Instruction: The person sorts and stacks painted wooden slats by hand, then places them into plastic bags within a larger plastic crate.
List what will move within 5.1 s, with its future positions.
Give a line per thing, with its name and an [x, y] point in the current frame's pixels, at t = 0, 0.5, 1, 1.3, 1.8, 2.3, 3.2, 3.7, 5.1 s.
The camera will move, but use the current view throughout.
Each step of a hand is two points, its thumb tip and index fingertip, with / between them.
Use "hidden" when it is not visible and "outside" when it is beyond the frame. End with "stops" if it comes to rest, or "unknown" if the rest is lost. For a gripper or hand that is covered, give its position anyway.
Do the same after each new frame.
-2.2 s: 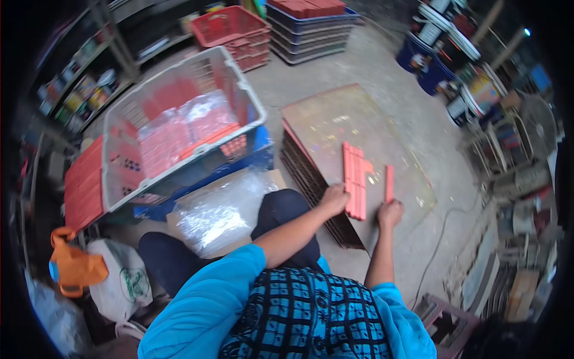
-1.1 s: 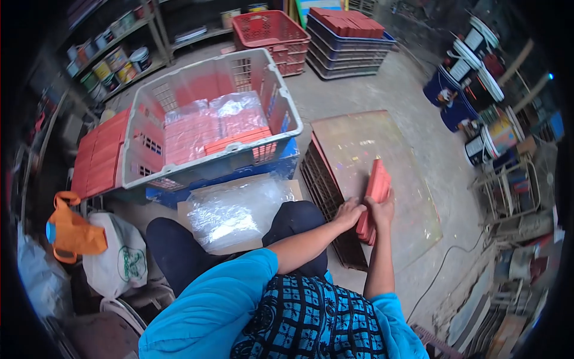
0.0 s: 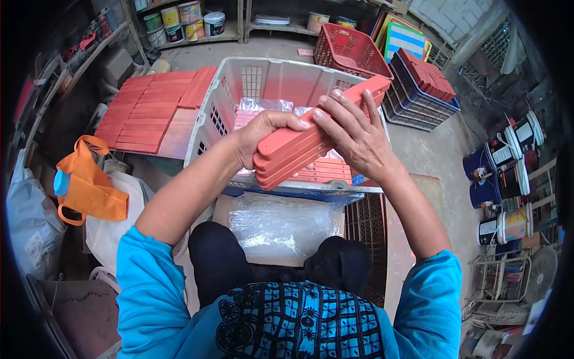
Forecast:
bundle of red wooden slats: [321, 133] [308, 129] [310, 142] stops
left hand: [304, 121]/[317, 139] [278, 104]/[274, 115] [293, 120]/[295, 135] [295, 119]/[296, 134] [297, 123]/[302, 140] [292, 119]/[310, 122] [188, 205]/[198, 192] [163, 198]/[174, 186] [155, 198]/[169, 189]
right hand: [334, 137]/[316, 112] [323, 142]/[313, 118] [322, 146]/[315, 133] [336, 140]/[326, 138] [340, 137]/[330, 138] [327, 130]/[320, 126] [187, 77]/[197, 67] [184, 96]/[207, 80] [199, 82]/[213, 80]

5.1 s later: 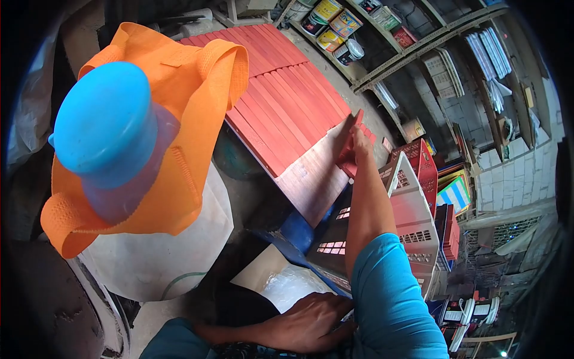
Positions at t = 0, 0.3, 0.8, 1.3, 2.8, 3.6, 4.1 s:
bundle of red wooden slats: [353, 144] [351, 144] [351, 145] [351, 147] [328, 354] [320, 347] [324, 351]
left hand: [354, 324]/[351, 306] [350, 328]/[352, 306] [349, 322]/[347, 304] [353, 325]/[350, 310] outside/[350, 343] [322, 351]/[338, 335] [325, 351]/[346, 343]
right hand: [352, 129]/[356, 136] [344, 134]/[367, 142] [341, 139]/[366, 140] [336, 140]/[367, 141] outside outside outside

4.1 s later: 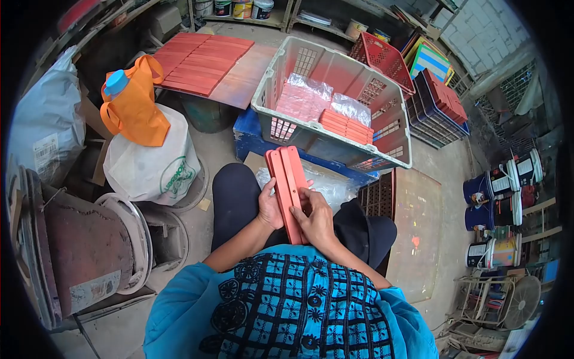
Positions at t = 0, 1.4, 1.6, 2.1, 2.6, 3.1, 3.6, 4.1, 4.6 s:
bundle of red wooden slats: [291, 193] [294, 195] [295, 195] [292, 198] [297, 195] [294, 197] [296, 197] [299, 189] [350, 80]
left hand: [271, 177]/[303, 174] [275, 175]/[307, 175] [275, 176]/[305, 177] [277, 177]/[308, 180] [275, 177]/[305, 178] [284, 187]/[301, 184] [287, 194]/[303, 185] [290, 188]/[305, 178] [326, 143]/[337, 132]
right hand: [295, 207]/[301, 194] [321, 184]/[320, 172] [300, 194]/[300, 187] [303, 200]/[305, 186] [313, 192]/[311, 178] [298, 205]/[306, 187] [321, 193]/[323, 179] [295, 208]/[316, 172] [355, 97]/[358, 62]

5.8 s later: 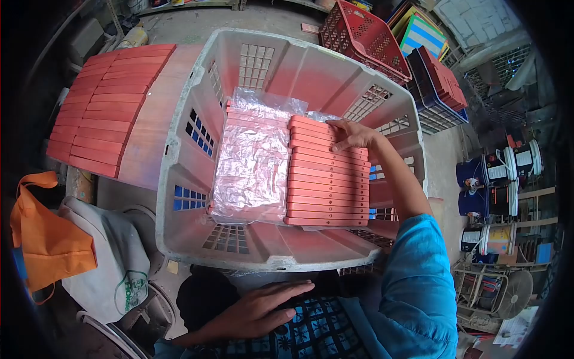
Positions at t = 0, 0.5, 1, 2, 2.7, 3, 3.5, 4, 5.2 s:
left hand: [295, 314]/[310, 285] [291, 312]/[306, 283] [288, 313]/[303, 283] [299, 121]/[295, 126] [297, 116]/[303, 121] [311, 112]/[317, 121] [297, 116]/[309, 122] [306, 109]/[299, 107] [97, 265]/[101, 245]
right hand: [335, 151]/[326, 124] [335, 132]/[337, 128] [340, 132]/[341, 129] [345, 118]/[344, 129] [347, 116]/[347, 129] [347, 116]/[348, 131] [347, 114]/[349, 128] [346, 115]/[349, 127] [88, 225]/[85, 206]

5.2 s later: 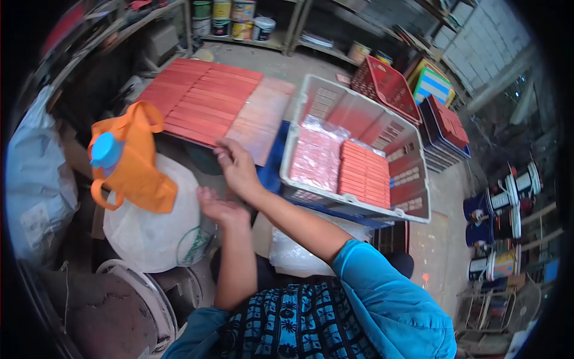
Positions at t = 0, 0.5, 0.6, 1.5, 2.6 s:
left hand: [202, 191]/[200, 185] [197, 195]/[189, 179] [195, 195]/[188, 178] [200, 191]/[197, 173] [196, 189]/[195, 172]
right hand: [221, 153]/[220, 142] [233, 125]/[233, 120] [233, 121]/[233, 120] [206, 131]/[219, 125] [201, 157]/[215, 141]

